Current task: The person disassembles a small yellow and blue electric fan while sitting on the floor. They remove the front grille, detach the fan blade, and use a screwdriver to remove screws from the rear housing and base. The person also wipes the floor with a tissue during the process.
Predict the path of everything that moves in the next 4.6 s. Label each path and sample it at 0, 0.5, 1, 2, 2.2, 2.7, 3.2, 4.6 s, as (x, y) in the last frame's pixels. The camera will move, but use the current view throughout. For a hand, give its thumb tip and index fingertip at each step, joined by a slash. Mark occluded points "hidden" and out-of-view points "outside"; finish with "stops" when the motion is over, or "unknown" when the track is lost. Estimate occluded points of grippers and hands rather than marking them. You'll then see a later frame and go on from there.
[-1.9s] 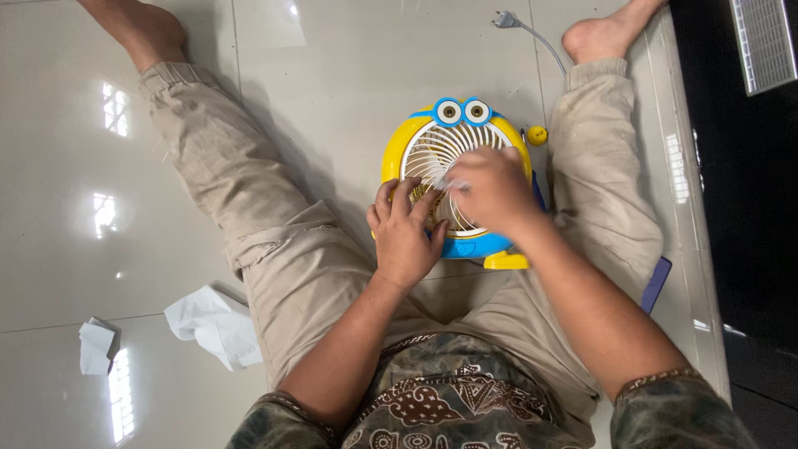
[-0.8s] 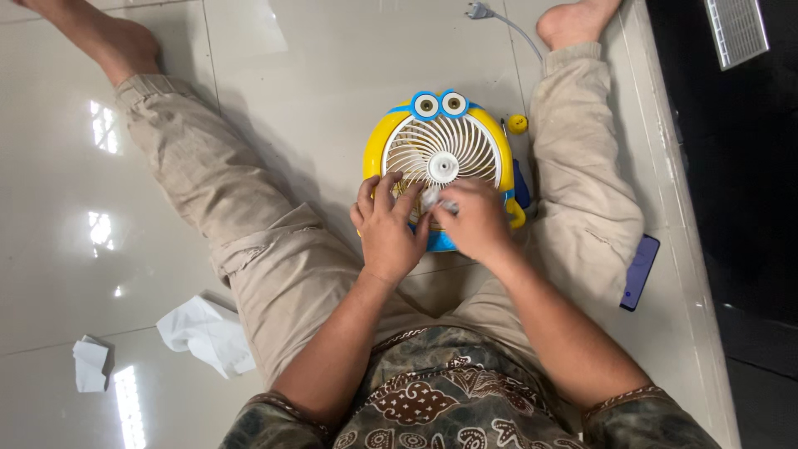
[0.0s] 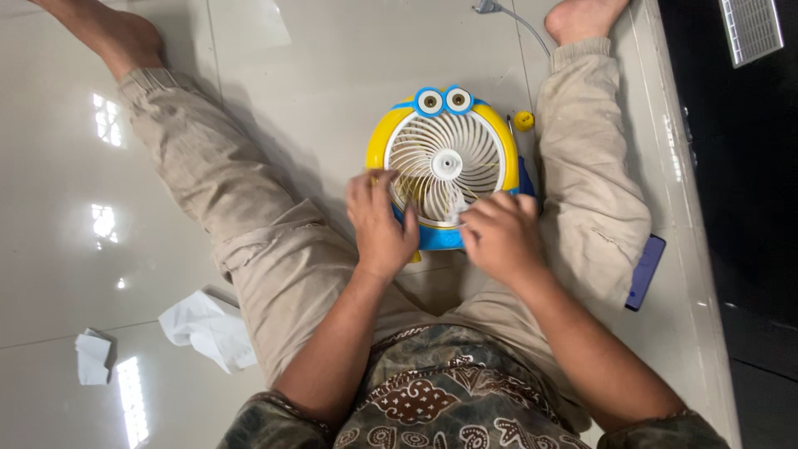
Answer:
small crumpled tissue wad: (460, 210) (472, 184) (473, 189) (469, 193) (488, 172) (451, 126) (461, 121) (461, 133)
right hand: (462, 228)/(463, 221) (467, 190)/(475, 183) (480, 199)/(485, 197) (471, 199)/(475, 190) (487, 177)/(494, 172) (462, 135)/(446, 136) (460, 130)/(462, 117) (458, 144)/(462, 133)

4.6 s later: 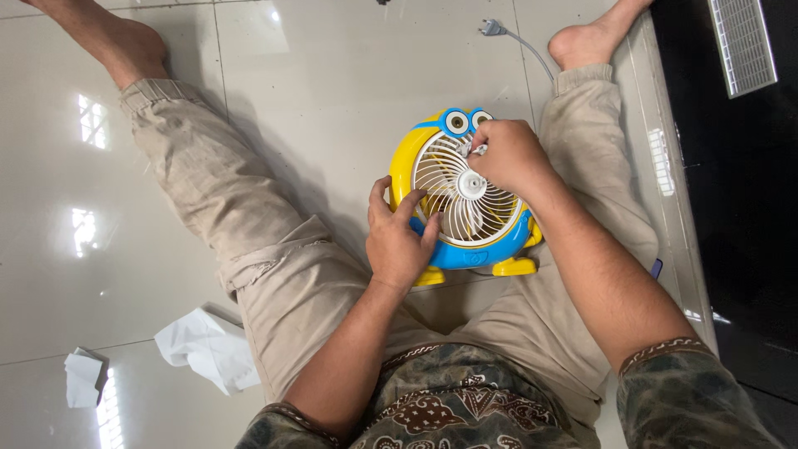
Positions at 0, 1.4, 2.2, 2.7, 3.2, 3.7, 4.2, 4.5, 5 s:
small crumpled tissue wad: (476, 150) (518, 155) (486, 163) (470, 149) (485, 150) (513, 154) (490, 156) (494, 156) (474, 247)
right hand: (473, 161)/(477, 149) (519, 155)/(512, 147) (482, 165)/(480, 159) (466, 150)/(466, 148) (485, 151)/(482, 144) (514, 155)/(510, 146) (493, 157)/(488, 152) (493, 165)/(492, 164) (493, 253)/(485, 243)

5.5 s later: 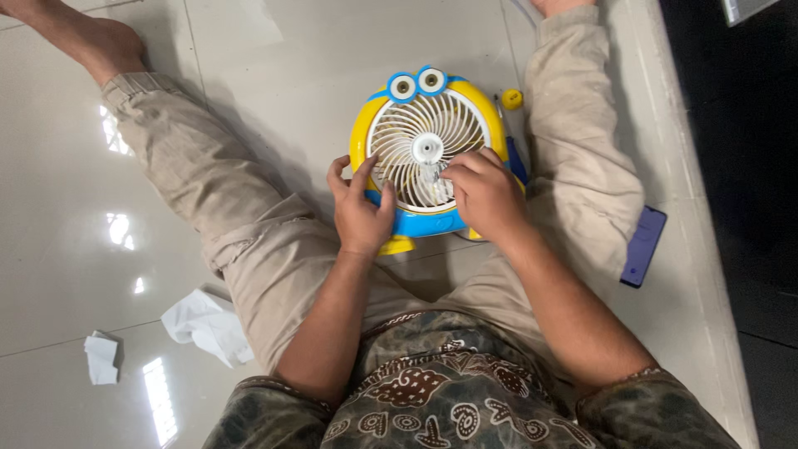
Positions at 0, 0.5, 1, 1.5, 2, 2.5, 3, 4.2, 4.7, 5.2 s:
yellow and blue cartoon fan: (428, 155) (390, 145) (396, 138) (398, 141) stops
small crumpled tissue wad: (433, 173) (449, 64) stops
round yellow fan cap: (512, 100) (512, 100) (510, 77) (471, 134) (402, 133) stops
left hand: (390, 187)/(376, 158) (351, 173)/(333, 148) (362, 169)/(347, 140) (364, 172)/(347, 143) (368, 175)/(351, 147) stops
right hand: (457, 182)/(448, 176) (523, 91)/(511, 67) (505, 79)/(512, 61) (492, 141)/(477, 112) (408, 145)/(403, 118) (405, 149)/(407, 119) (407, 151)/(417, 118) (421, 158)/(430, 132) (407, 152)/(409, 124) (400, 150)/(418, 129)

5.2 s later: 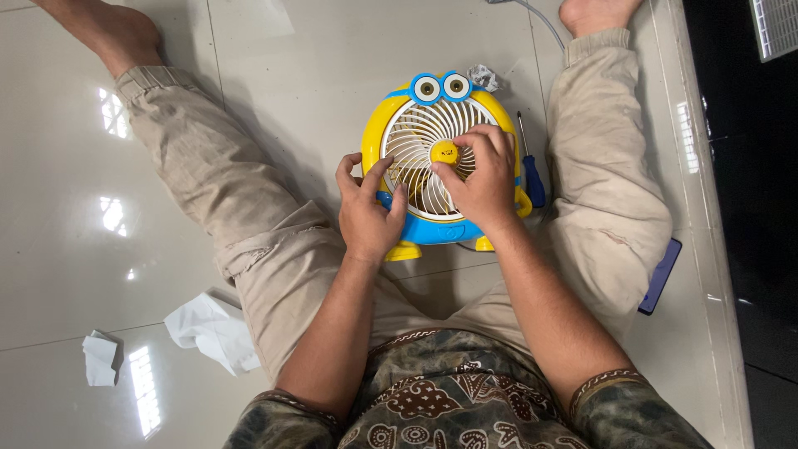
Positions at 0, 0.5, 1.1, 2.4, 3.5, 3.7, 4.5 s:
left hand: (402, 189)/(388, 160) (401, 185)/(367, 145) (401, 181)/(359, 144) (397, 181)/(354, 143) (392, 178)/(355, 142) (395, 179)/(357, 144) (404, 185)/(361, 148)
right hand: (435, 164)/(457, 144) (453, 179)/(476, 140) (463, 195)/(484, 150) (473, 193)/(484, 162) (456, 364)/(408, 338) (434, 261)/(431, 243) (445, 174)/(457, 146)

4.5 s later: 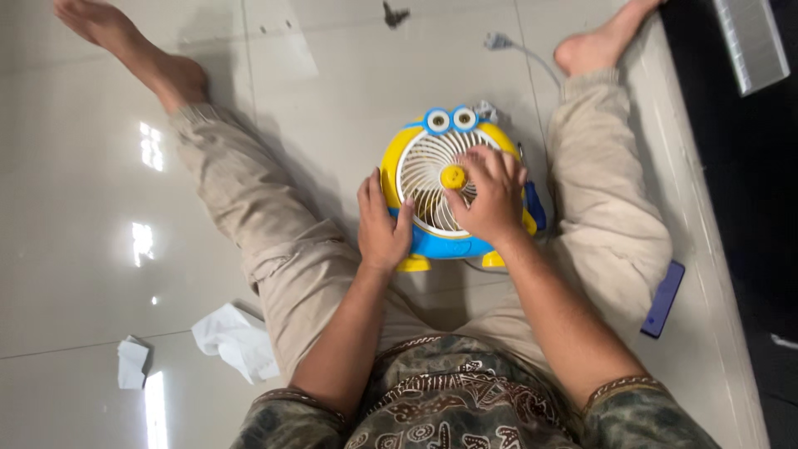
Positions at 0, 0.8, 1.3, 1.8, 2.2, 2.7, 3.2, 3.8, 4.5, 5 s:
yellow and blue cartoon fan: (453, 185) (448, 184) (425, 186) (427, 173) (431, 176) (438, 177) (443, 179) (457, 167) (425, 142) (441, 147)
round yellow fan cap: (453, 177) (453, 184) (439, 182) (449, 159) (458, 166) (471, 176) (501, 186) (490, 200) stops
left hand: (409, 200)/(372, 168) (412, 201)/(384, 170) (447, 181)/(412, 176) (439, 162)/(416, 158) (443, 170)/(419, 163) (451, 174)/(424, 169) (440, 180)/(422, 149) (403, 182)/(408, 177) (363, 144)/(358, 131) (398, 166)/(364, 142)
right hand: (446, 191)/(456, 165) (430, 177)/(451, 174) (512, 206)/(492, 214) (495, 205)/(480, 209) (498, 202)/(493, 200) (474, 192)/(496, 194) (494, 197)/(496, 203) (501, 192)/(505, 200) (488, 204)/(498, 183) (527, 161)/(542, 139)

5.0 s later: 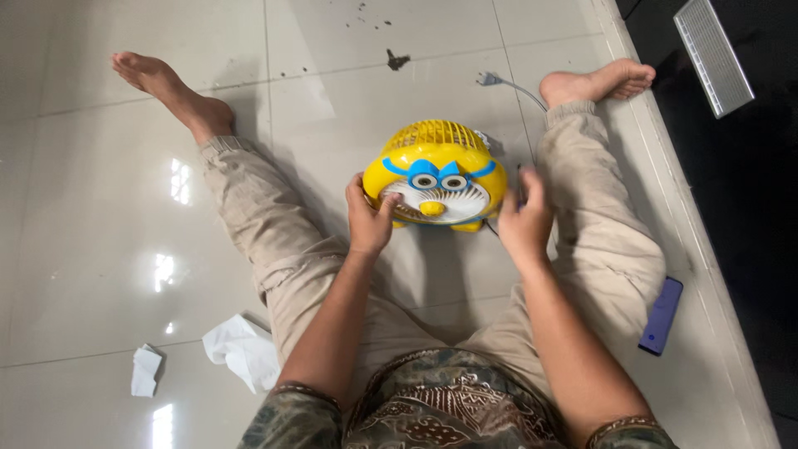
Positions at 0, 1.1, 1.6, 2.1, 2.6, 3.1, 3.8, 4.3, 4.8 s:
yellow and blue cartoon fan: (434, 177) (433, 165) (414, 164) (362, 190) (364, 170) (346, 116) (345, 84) (360, 97) (299, 112)
blue-handled screwdriver: (519, 207) (519, 207) (519, 207) (519, 207) (519, 207) (493, 185) (567, 175) (620, 168) (485, 205)
left hand: (395, 194)/(365, 173) (368, 191)/(347, 176) (438, 209)/(380, 193) (403, 237)/(354, 220) (355, 226)/(326, 206) (312, 157)/(289, 137) (307, 65)/(302, 58) (324, 78)/(312, 64) (239, 143)/(249, 134)
right hand: (510, 188)/(522, 168) (493, 189)/(503, 166) (456, 202)/(479, 187) (407, 257)/(411, 243) (454, 234)/(460, 223) (491, 204)/(510, 198) (510, 132)/(519, 126) (633, 162)/(629, 160) (468, 251)/(462, 236)

